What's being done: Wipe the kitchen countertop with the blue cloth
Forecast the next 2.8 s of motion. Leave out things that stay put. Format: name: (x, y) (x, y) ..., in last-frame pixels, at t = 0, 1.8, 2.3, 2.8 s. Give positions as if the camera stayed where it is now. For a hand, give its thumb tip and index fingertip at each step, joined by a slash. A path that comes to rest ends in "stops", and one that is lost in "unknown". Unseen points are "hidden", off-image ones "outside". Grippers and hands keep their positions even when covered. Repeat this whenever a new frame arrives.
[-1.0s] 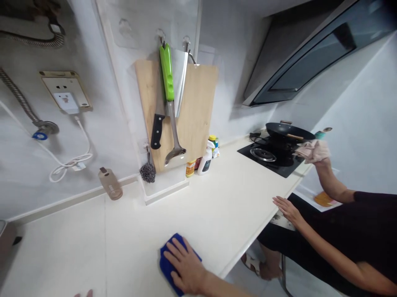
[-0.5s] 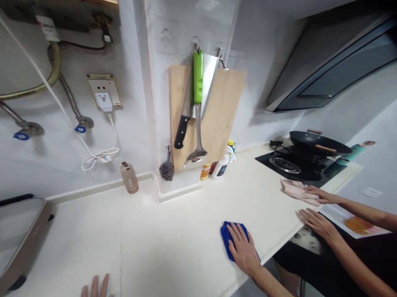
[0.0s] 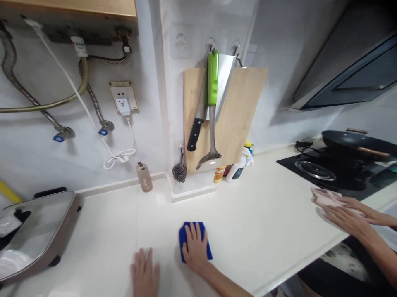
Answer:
blue cloth: (195, 241) (157, 202) (159, 187) (161, 193)
left hand: (151, 267)/(149, 252) (162, 202)/(161, 193) (164, 187)/(165, 181) (166, 194)/(166, 187)

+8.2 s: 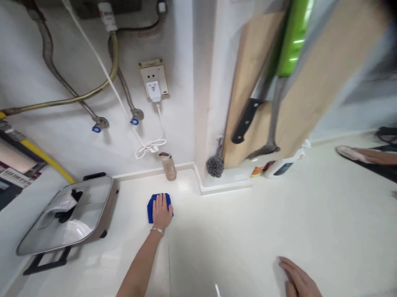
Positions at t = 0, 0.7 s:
blue cloth: (159, 208) (254, 267)
left hand: (169, 205)/(165, 195) (277, 295)/(275, 262)

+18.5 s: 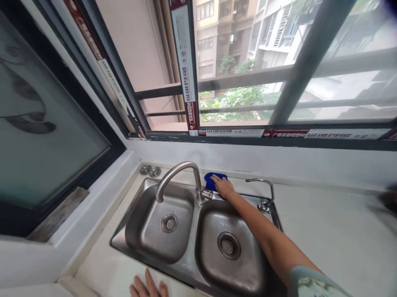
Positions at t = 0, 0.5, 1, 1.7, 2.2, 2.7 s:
blue cloth: (215, 181) (215, 181) (215, 181) (220, 191) outside hidden
large curved steel faucet: (181, 167) (177, 164) (182, 162) (192, 167) (212, 167) (212, 174)
right hand: (216, 184)/(210, 177) (251, 272)/(239, 265) (241, 230)/(232, 221) (230, 198)/(227, 189) outside unknown

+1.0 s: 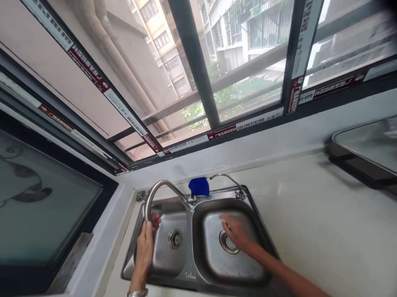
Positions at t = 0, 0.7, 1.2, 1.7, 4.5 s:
blue cloth: (199, 186) (203, 196) (262, 294) hidden outside
large curved steel faucet: (161, 183) (164, 186) (175, 181) (173, 188) (173, 188)
left hand: (150, 225)/(153, 217) (166, 221)/(170, 214) (194, 206)/(200, 198) (191, 202)/(188, 191) unknown
right hand: (224, 225)/(217, 220) (210, 199)/(207, 192) (274, 296)/(267, 283) unknown

